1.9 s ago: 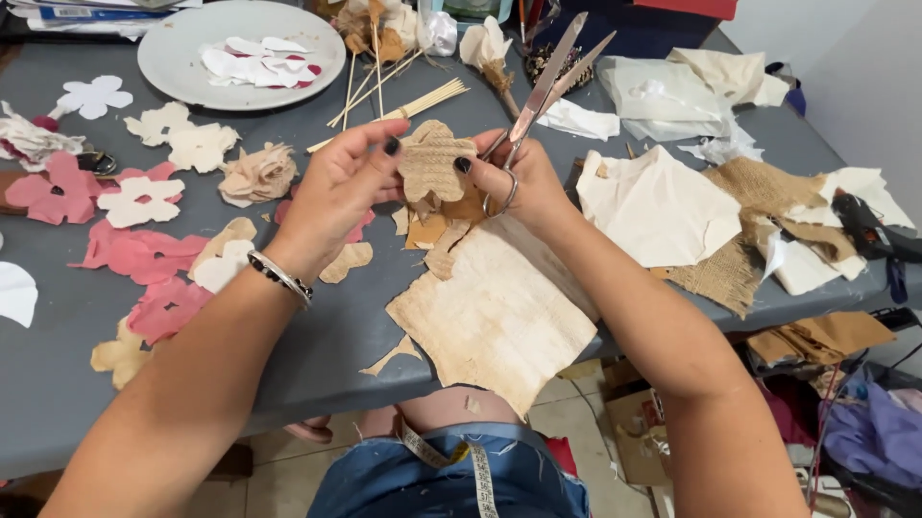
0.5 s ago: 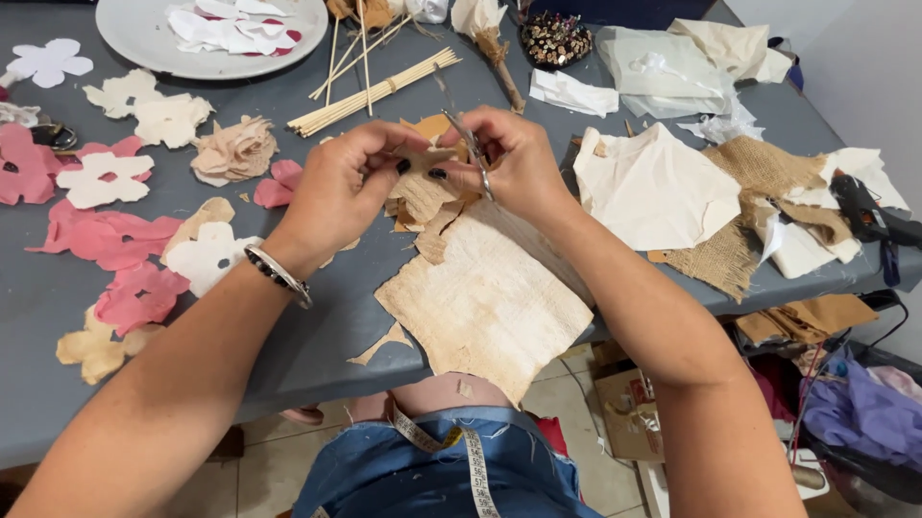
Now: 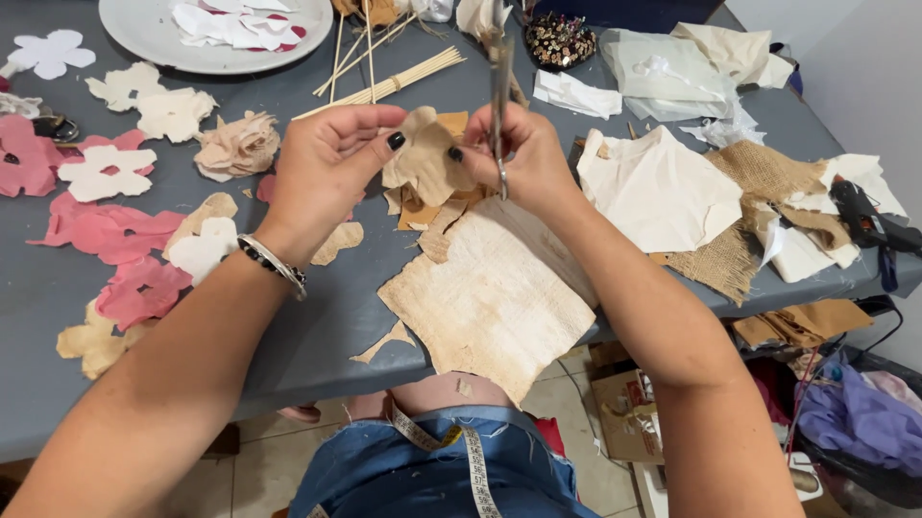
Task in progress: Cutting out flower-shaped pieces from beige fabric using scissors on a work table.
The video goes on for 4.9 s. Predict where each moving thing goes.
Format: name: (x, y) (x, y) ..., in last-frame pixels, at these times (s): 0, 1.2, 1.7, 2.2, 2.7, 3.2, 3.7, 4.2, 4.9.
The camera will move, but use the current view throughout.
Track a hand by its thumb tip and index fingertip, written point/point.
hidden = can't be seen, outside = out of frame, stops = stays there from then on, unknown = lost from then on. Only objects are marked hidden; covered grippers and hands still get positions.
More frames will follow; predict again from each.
metal scissors: (500, 104) (528, 97) (534, 98) (521, 100) (494, 111) (518, 104) (535, 121) (565, 97) (546, 100)
beige fabric flower cutout: (425, 155) (425, 160) (430, 163) (431, 175) (420, 152) (422, 159) (435, 128) (423, 120) (422, 145)
left hand: (398, 136)/(403, 114) (394, 145)/(400, 105) (405, 155)/(434, 126) (423, 168)/(432, 141) (409, 143)/(401, 85) (401, 151)/(414, 123) (418, 157)/(430, 132) (396, 135)/(415, 115) (377, 140)/(406, 145)
right hand: (451, 161)/(466, 143) (455, 154)/(460, 155) (454, 145)/(463, 138) (446, 158)/(456, 144) (450, 166)/(455, 150) (454, 165)/(458, 143) (466, 149)/(473, 148) (471, 126)/(467, 94) (466, 141)/(465, 112)

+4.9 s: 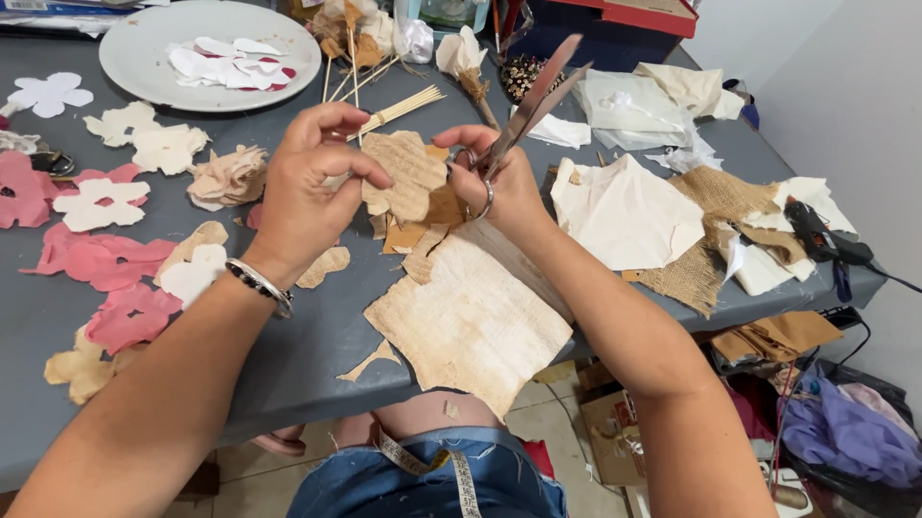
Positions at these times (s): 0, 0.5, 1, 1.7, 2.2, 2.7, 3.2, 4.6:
metal scissors: (513, 132) (492, 132) (498, 135) (498, 136) (496, 137) (522, 127) (491, 145) (727, 347)
beige fabric flower cutout: (402, 174) (405, 184) (407, 180) (406, 183) (403, 182) (312, 95) (225, 327) hidden
left hand: (360, 170)/(387, 174) (361, 178)/(391, 189) (391, 181)/(378, 131) (388, 180)/(399, 165) (369, 182)/(379, 160) (208, 111)/(171, 110) (202, 314)/(202, 269) (236, 408)/(248, 371)
right hand: (443, 170)/(441, 144) (431, 191)/(439, 178) (431, 187)/(438, 180) (428, 184)/(430, 170) (429, 190)/(432, 176) (463, 148)/(458, 159) (438, 169)/(438, 176) (767, 419)/(704, 390)

